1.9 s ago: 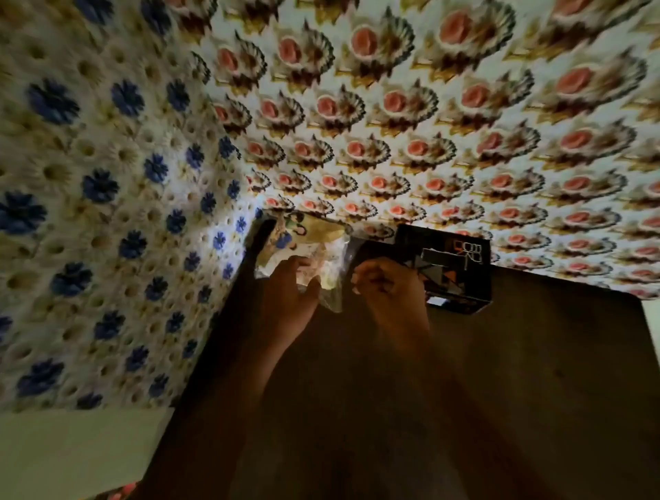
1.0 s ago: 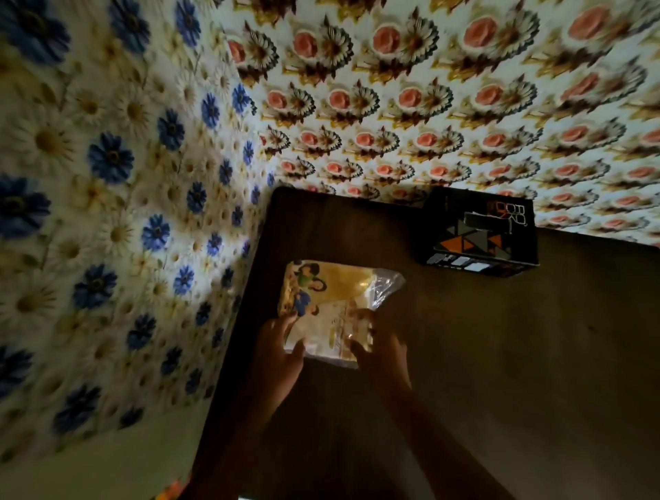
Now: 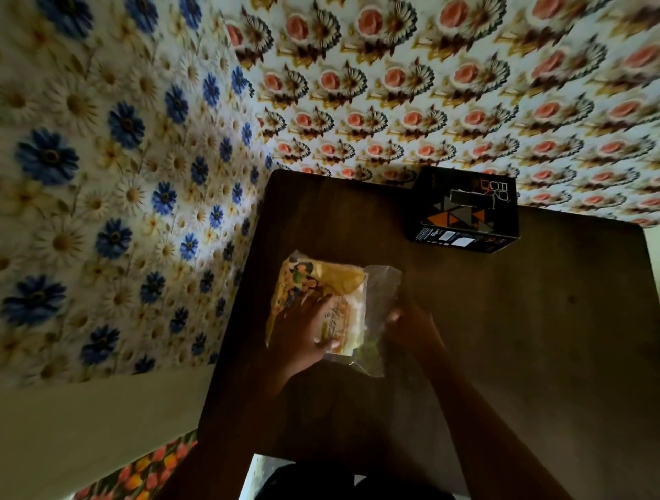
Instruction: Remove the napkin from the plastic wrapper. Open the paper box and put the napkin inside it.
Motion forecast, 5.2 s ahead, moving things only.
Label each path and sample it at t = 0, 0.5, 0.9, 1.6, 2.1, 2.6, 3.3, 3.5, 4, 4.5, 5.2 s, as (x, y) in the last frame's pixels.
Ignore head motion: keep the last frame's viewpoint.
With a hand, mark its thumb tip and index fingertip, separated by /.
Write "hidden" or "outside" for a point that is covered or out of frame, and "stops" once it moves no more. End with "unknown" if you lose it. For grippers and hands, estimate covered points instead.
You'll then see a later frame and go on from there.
clear and yellow plastic wrapper: (332, 312) (334, 312) (333, 312) (338, 312) (335, 308) (333, 311) (331, 317) (294, 312) (289, 308) stops
stack of white napkins with orange border: (325, 310) (326, 310) (326, 310) (327, 309) (329, 312) (324, 315) (342, 322) (366, 320) (378, 323) (444, 347) (438, 370)
left hand: (342, 337)/(332, 290) (345, 338)/(331, 291) (344, 337)/(330, 290) (343, 340)/(331, 293) (288, 299)/(282, 291) (287, 304)/(280, 302) (282, 287)/(291, 296) (249, 285)/(250, 283) (329, 325)/(323, 295) (330, 328)/(331, 302) (420, 385)/(385, 346)
right hand: (386, 323)/(386, 316) (381, 307)/(380, 309) (375, 299)/(382, 299) (376, 322)/(372, 322) (359, 298)/(369, 301) (338, 318)/(352, 304) (366, 328)/(368, 309) (387, 330)/(388, 307) (386, 325)/(404, 299) (462, 358)/(468, 333) (465, 362)/(470, 348)

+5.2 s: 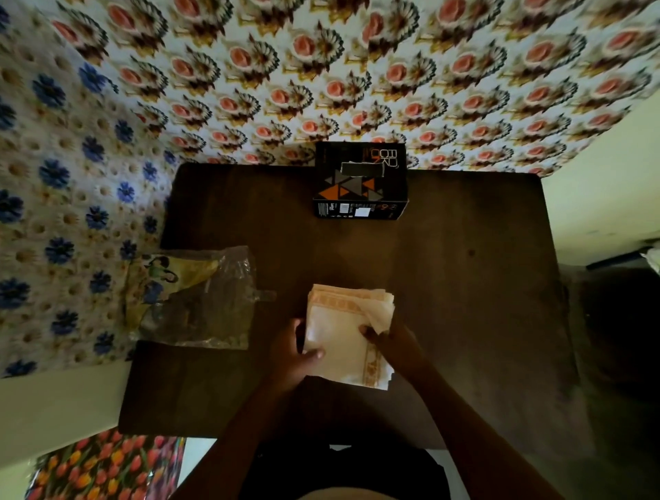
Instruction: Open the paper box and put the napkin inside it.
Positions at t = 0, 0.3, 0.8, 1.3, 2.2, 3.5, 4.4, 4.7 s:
black paper box with orange triangles: (361, 181) (361, 181) (361, 180) (353, 222) (356, 222) (365, 205) (367, 196) (359, 208)
left hand: (324, 352)/(296, 321) (319, 301)/(302, 283) (329, 187)/(320, 169) (326, 228)/(304, 226) (326, 227)/(307, 226) (319, 180)/(325, 160) (349, 224)/(325, 173) (334, 232)/(322, 204)
right hand: (361, 326)/(373, 312) (378, 285)/(391, 287) (412, 185)/(403, 197) (407, 232)/(405, 227) (420, 232)/(429, 214) (366, 251)/(404, 210) (378, 231)/(400, 205) (373, 242)/(388, 219)

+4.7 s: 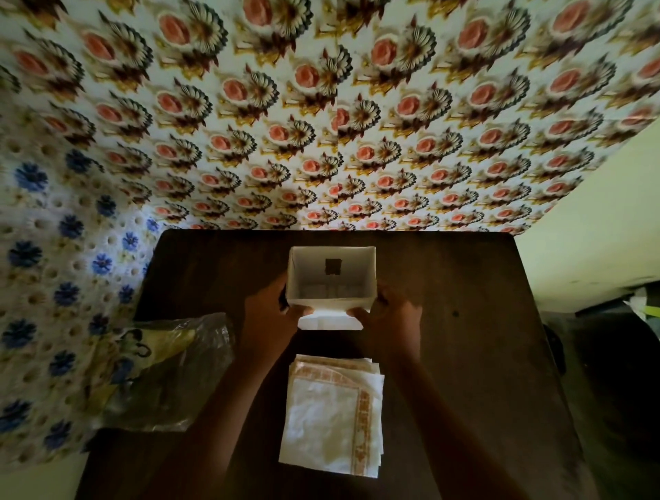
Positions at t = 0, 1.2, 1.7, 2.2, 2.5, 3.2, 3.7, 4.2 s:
stack of white napkins with orange border: (333, 416) (335, 414) (339, 421) (346, 445) (356, 439) (359, 394) (351, 327) (351, 236)
black paper box with orange triangles: (332, 283) (338, 300) stops
left hand: (312, 302)/(299, 274) (320, 402)/(297, 387) (328, 420)/(310, 398) (321, 451)/(324, 420) (341, 438)/(328, 400) (328, 385)/(292, 318) (315, 306)/(289, 264) (324, 257)/(302, 228)
right hand: (352, 311)/(366, 286) (354, 409)/(369, 388) (355, 418)/(372, 394) (376, 455)/(367, 407) (383, 453)/(379, 392) (379, 407)/(373, 370) (379, 334)/(380, 300) (357, 274)/(376, 225)

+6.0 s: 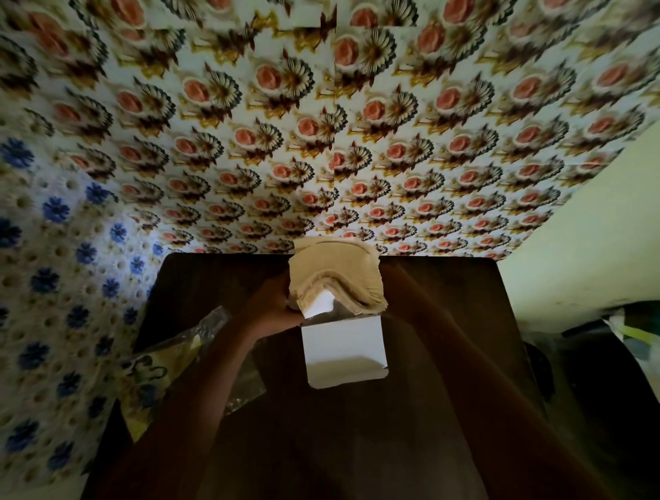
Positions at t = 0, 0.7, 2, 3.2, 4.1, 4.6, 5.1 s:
stack of white napkins with orange border: (336, 278) (336, 282) (338, 298) (346, 303) hidden hidden hidden
black paper box with orange triangles: (343, 328) (349, 332) (346, 324) (349, 315) (347, 308) (381, 322) (359, 309)
left hand: (313, 316)/(306, 275) (317, 301)/(307, 281) (313, 308)/(315, 302) (317, 334)/(318, 286) (323, 287)/(314, 266) (359, 321)/(333, 306) (338, 331)/(320, 314)
right hand: (355, 276)/(353, 264) (359, 316)/(354, 280) (353, 310)/(356, 301) (385, 336)/(378, 280) (373, 307)/(371, 267) (439, 320)/(433, 312) (401, 300)/(391, 302)

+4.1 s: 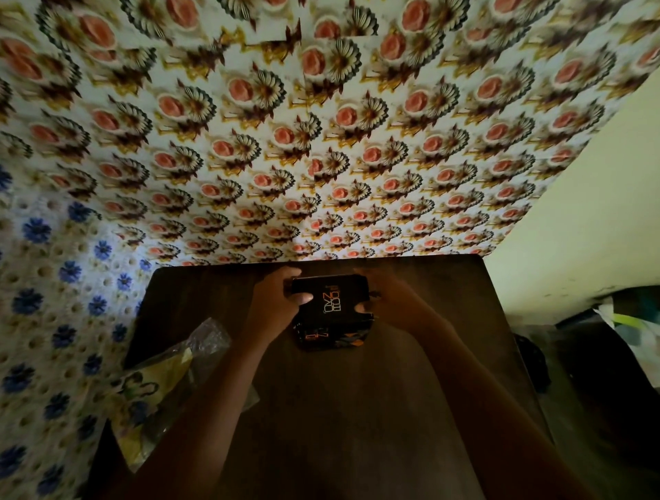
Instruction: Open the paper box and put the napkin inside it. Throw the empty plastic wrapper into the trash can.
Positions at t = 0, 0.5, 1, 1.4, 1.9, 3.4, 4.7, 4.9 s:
clear and yellow plastic wrapper: (173, 392) (173, 392) (173, 392) (173, 392) (173, 392) (249, 422) (295, 432) (329, 444)
black paper box with orange triangles: (332, 310) (366, 321) (346, 314) (322, 278) (323, 274) stops
left hand: (309, 292)/(300, 271) (347, 323)/(321, 310) (328, 334)/(309, 318) (299, 298)/(295, 292) (290, 309)/(278, 296) (261, 451)/(248, 410) (284, 449)/(282, 421) (322, 450)/(317, 435)
right hand: (360, 308)/(356, 268) (426, 317)/(419, 310) (388, 299)/(379, 303) (347, 282)/(349, 269) (363, 290)/(366, 295) (270, 419)/(259, 416) (318, 429)/(310, 411) (347, 442)/(343, 431)

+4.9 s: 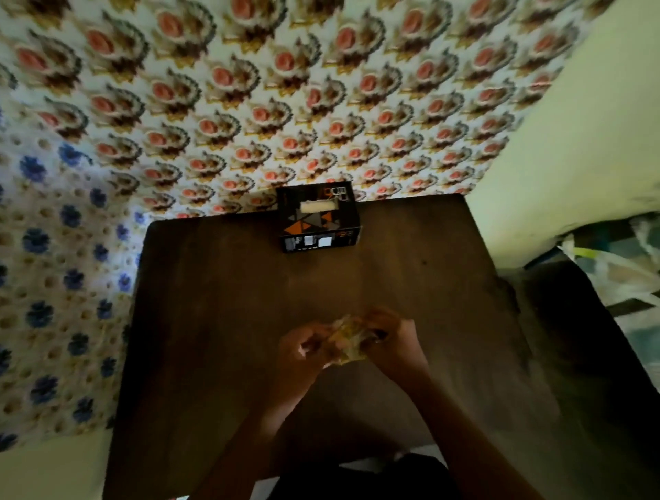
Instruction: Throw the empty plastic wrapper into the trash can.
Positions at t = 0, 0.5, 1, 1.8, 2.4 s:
clear and yellow plastic wrapper: (346, 339) (514, 362) (648, 353) (587, 264) (500, 298)
left hand: (341, 344)/(335, 335) (495, 371)/(485, 354) (634, 350)/(613, 342) (559, 272)/(555, 271) (489, 302)/(483, 300)
right hand: (360, 341)/(356, 333) (527, 373)/(528, 346) (650, 359)/(655, 336) (589, 264)/(587, 256) (502, 297)/(501, 294)

